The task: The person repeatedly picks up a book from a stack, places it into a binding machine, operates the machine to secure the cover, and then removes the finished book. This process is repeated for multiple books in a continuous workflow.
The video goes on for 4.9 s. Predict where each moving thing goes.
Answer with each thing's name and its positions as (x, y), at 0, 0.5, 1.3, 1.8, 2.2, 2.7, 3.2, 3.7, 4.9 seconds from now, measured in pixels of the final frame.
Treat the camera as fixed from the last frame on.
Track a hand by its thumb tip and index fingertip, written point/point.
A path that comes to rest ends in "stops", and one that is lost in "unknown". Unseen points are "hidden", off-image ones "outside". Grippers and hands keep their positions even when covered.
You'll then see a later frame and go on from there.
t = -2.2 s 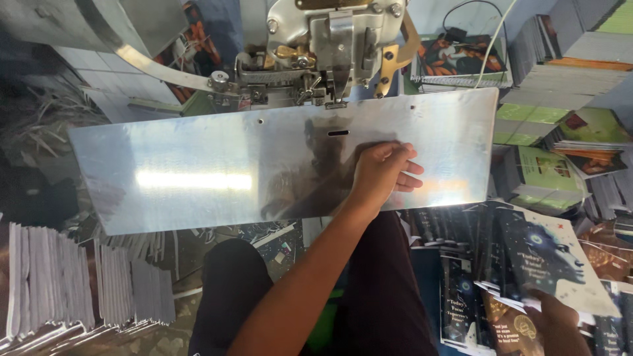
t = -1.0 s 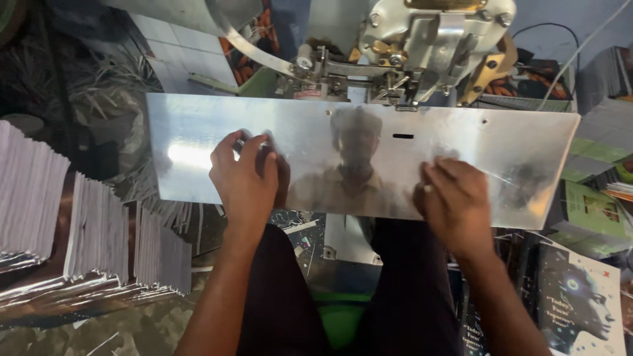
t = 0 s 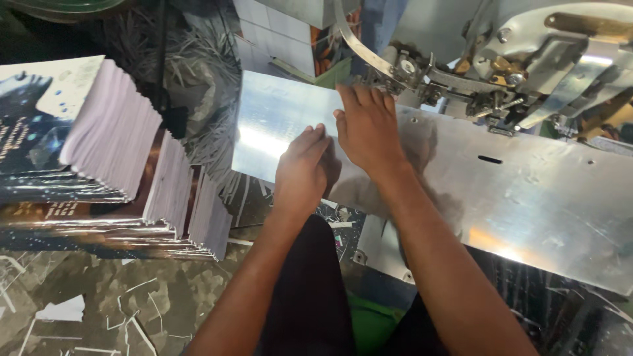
notebook with blue face cover: (42, 114) (42, 114) (42, 114) outside outside (19, 138) (85, 141) (205, 155) (244, 157)
left hand: (315, 159)/(326, 137) (207, 161)/(210, 135) (48, 181)/(46, 138) (49, 161)/(48, 137) (91, 165)/(101, 146) (163, 176)/(144, 149) (215, 207)/(197, 170) (164, 102)/(151, 51) (164, 134)/(172, 137)
right hand: (337, 115)/(338, 87) (335, 117)/(337, 90) (332, 120)/(332, 94) (332, 115)/(335, 92) (291, 131)/(298, 107) (184, 133)/(178, 150) (214, 158)/(210, 149) (296, 182)/(290, 158) (333, 187)/(324, 167)

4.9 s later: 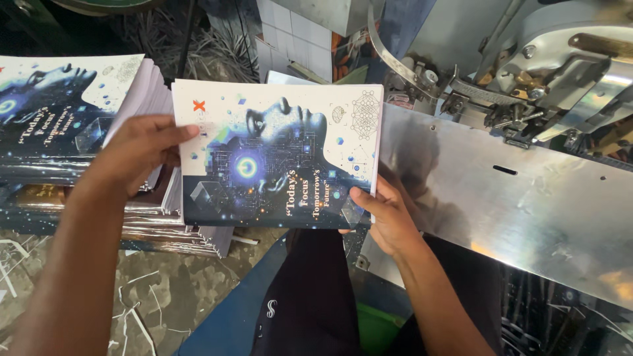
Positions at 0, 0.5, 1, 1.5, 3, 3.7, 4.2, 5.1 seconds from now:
notebook with blue face cover: (277, 156) (265, 151) (270, 159) (272, 142) (294, 101) (324, 127) (348, 141) (396, 154)
left hand: (195, 132)/(201, 136) (204, 192)/(208, 182) (216, 200)/(218, 186) (209, 192)/(211, 177) (195, 60)/(202, 60) (273, 72)/(275, 75) (298, 87)/(290, 97) (343, 100)/(337, 67)
right hand: (355, 190)/(346, 170) (348, 177)/(340, 156) (351, 179)/(345, 156) (378, 182)/(368, 137) (378, 118)/(367, 109) (399, 98)/(393, 111) (423, 118)/(425, 149) (481, 135)/(478, 163)

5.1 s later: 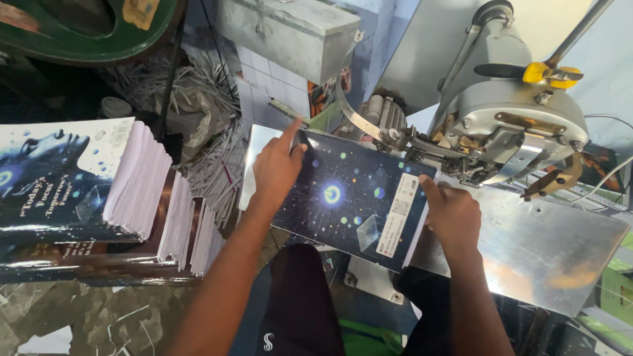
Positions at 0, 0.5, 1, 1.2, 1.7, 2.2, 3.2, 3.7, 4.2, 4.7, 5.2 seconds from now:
notebook with blue face cover: (351, 200) (368, 206) (390, 213) (391, 213) (401, 215) (401, 217) (425, 227) (439, 231) (447, 235) (471, 240) (490, 248)
left hand: (303, 148)/(296, 119) (323, 155)/(320, 132) (342, 161)/(339, 136) (344, 162)/(342, 137) (355, 164)/(352, 140) (354, 165)/(351, 142) (378, 177)/(372, 151) (394, 179)/(388, 154) (398, 188)/(394, 162) (409, 201)/(417, 178) (430, 205)/(436, 183)
right hand: (423, 179)/(424, 201) (447, 185)/(451, 211) (468, 195)/(481, 209) (470, 198)/(496, 206) (480, 200)/(487, 181) (481, 202)/(488, 184) (510, 214)/(518, 212) (529, 218)/(538, 207) (537, 219)/(545, 207) (512, 203)/(521, 192) (475, 211)/(490, 186)

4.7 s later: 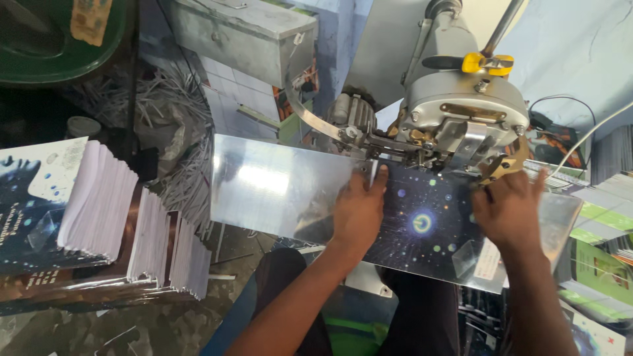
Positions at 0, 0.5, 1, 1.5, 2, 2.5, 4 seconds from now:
notebook with blue face cover: (441, 225) (458, 231) (472, 235) (473, 235) (484, 239) (542, 238) (550, 264)
left hand: (380, 194)/(385, 170) (399, 195)/(403, 173) (403, 203)/(414, 176) (409, 199)/(415, 176) (434, 236)/(426, 216) (555, 255)/(523, 245) (487, 232)/(489, 230)
right hand: (476, 186)/(484, 175) (442, 197)/(455, 172) (454, 200)/(470, 175) (455, 199)/(468, 174) (493, 219)/(493, 189) (576, 250)/(572, 220) (556, 332)/(550, 312)

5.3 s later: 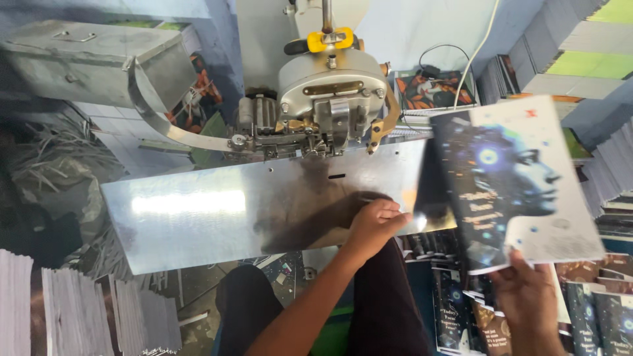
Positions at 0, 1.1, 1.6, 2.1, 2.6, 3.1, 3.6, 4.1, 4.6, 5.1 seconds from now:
notebook with blue face cover: (514, 184) (532, 271) (539, 283) (496, 268) (496, 268) hidden hidden hidden hidden hidden
left hand: (410, 216)/(403, 207) (403, 217)/(398, 212) (403, 218)/(399, 212) (329, 224)/(322, 208) (229, 217)/(207, 197) (191, 240)/(165, 208) (77, 284)/(40, 264) outside outside (2, 341)/outside
right hand: (515, 253)/(520, 235) (543, 287)/(538, 287) (543, 281)/(563, 278) (454, 223)/(462, 206) (307, 218)/(298, 205) (199, 192)/(187, 161) (188, 188)/(190, 162) (185, 192)/(188, 164) (185, 196)/(187, 168) (88, 271)/(101, 257)

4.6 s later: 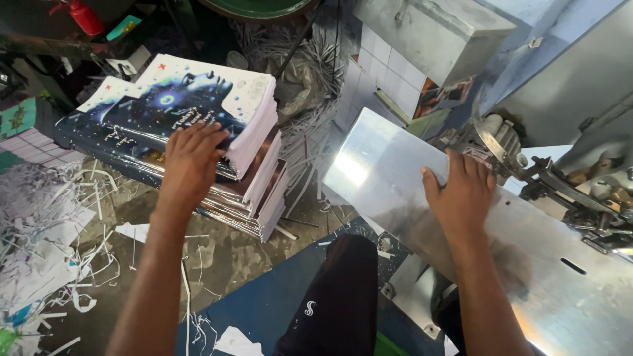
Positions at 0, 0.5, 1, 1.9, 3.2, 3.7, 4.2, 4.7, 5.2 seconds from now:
notebook with blue face cover: (193, 104) (225, 126) (259, 144) (367, 181) (352, 187) (334, 166) (328, 164) (337, 165) (364, 146)
left hand: (218, 151)/(224, 134) (265, 178)/(269, 157) (307, 212)/(299, 182) (335, 124)/(343, 109) (295, 199)/(298, 176) (271, 189)/(270, 166) (263, 188)/(264, 165) (270, 177)/(274, 152) (294, 110)/(301, 119)
right hand: (424, 171)/(448, 151) (328, 173)/(329, 166) (314, 174)/(309, 168) (424, 229)/(416, 212) (418, 230)/(408, 210) (427, 250)/(443, 199) (423, 275)/(473, 179) (423, 256)/(420, 239) (420, 237)/(418, 218)

